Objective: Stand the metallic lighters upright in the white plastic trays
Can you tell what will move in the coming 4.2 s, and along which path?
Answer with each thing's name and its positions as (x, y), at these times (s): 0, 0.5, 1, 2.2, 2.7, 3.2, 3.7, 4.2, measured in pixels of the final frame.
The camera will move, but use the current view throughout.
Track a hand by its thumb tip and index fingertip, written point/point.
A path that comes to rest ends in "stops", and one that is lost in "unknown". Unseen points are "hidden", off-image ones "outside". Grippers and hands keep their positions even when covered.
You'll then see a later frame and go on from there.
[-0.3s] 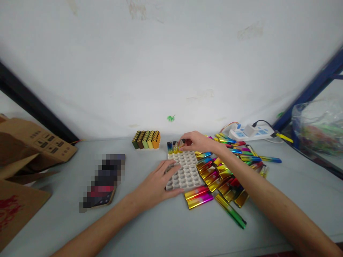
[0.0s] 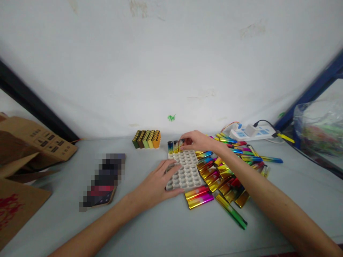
green-gold metallic lighter: hidden hidden hidden (201, 139) (193, 140) (191, 141) (193, 139) (190, 140)
right hand: (182, 148)/(182, 147) (178, 150)/(183, 147) (177, 150)/(185, 146) (207, 142)/(203, 140) (196, 139)/(195, 140) (189, 139)/(190, 139) (189, 141)/(186, 137) (191, 143)/(183, 134)

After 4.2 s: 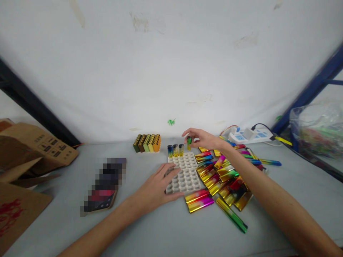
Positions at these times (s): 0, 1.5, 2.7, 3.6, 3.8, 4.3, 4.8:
green-gold metallic lighter: (189, 143) (187, 149) stops
magenta-gold metallic lighter: hidden hidden (203, 146) (193, 146) (192, 146) stops
right hand: (190, 147)/(183, 138) (187, 151)/(179, 143) (209, 148)/(206, 147) (194, 147)/(191, 143) (192, 148)/(190, 143) (189, 148)/(194, 143) (187, 146)/(197, 142)

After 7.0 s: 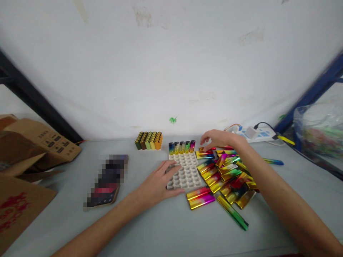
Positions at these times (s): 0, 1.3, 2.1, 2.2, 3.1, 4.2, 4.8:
red-gold metallic lighter: (205, 148) (176, 145) (171, 152) stops
right hand: (204, 150)/(202, 146) (177, 145)/(176, 141) (173, 150)/(171, 149) (173, 150)/(171, 149) (172, 149)/(170, 150) (185, 132)/(180, 131) (225, 142)/(219, 138)

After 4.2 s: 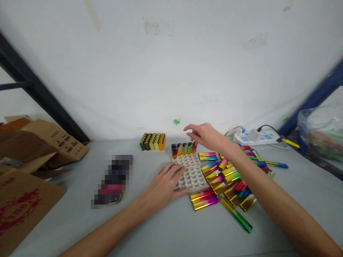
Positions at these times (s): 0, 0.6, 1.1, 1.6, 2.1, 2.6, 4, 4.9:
blue-gold metallic lighter: hidden hidden hidden hidden (221, 146) (210, 149) (190, 151) (180, 151)
red-gold metallic lighter: hidden hidden hidden hidden (212, 150) (201, 144) hidden hidden
right hand: (188, 134)/(183, 132) (228, 144)/(221, 140) unknown

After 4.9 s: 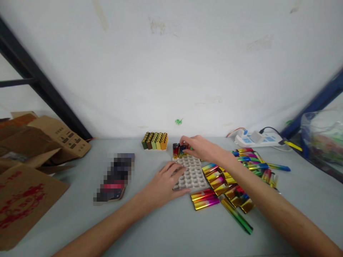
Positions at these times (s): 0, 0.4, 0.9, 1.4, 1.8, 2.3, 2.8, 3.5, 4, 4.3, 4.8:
red-gold metallic lighter: hidden hidden (204, 143) (203, 147) (207, 142) (207, 144) (196, 146) (187, 149) stops
right hand: (184, 150)/(181, 146) (184, 149)/(180, 148) (205, 142)/(204, 140) (207, 149)/(201, 148) (210, 146)/(207, 143) (205, 144)/(200, 138) (195, 145)/(191, 141) (181, 152)/(187, 149) (187, 141)/(189, 140) (209, 148)/(206, 147) (206, 147)/(202, 145)

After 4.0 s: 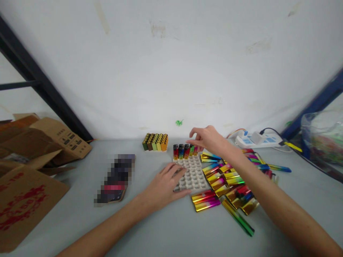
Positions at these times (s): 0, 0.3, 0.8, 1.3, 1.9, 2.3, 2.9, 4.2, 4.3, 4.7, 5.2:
blue-gold metallic lighter: hidden hidden (209, 143) (205, 150) (196, 151) (195, 150) (192, 151) stops
red-gold metallic lighter: hidden hidden hidden hidden hidden hidden hidden (206, 150) (203, 151) (198, 151) (197, 150)
right hand: (188, 142)/(189, 141) (209, 150)/(206, 148) (206, 149)/(203, 146) (202, 151)/(199, 150) (195, 154)/(195, 151) (196, 151)/(198, 153) (195, 152)/(199, 157) (205, 151)/(205, 149) (203, 153)/(202, 150) (198, 151)/(197, 149) (198, 150)/(196, 149)

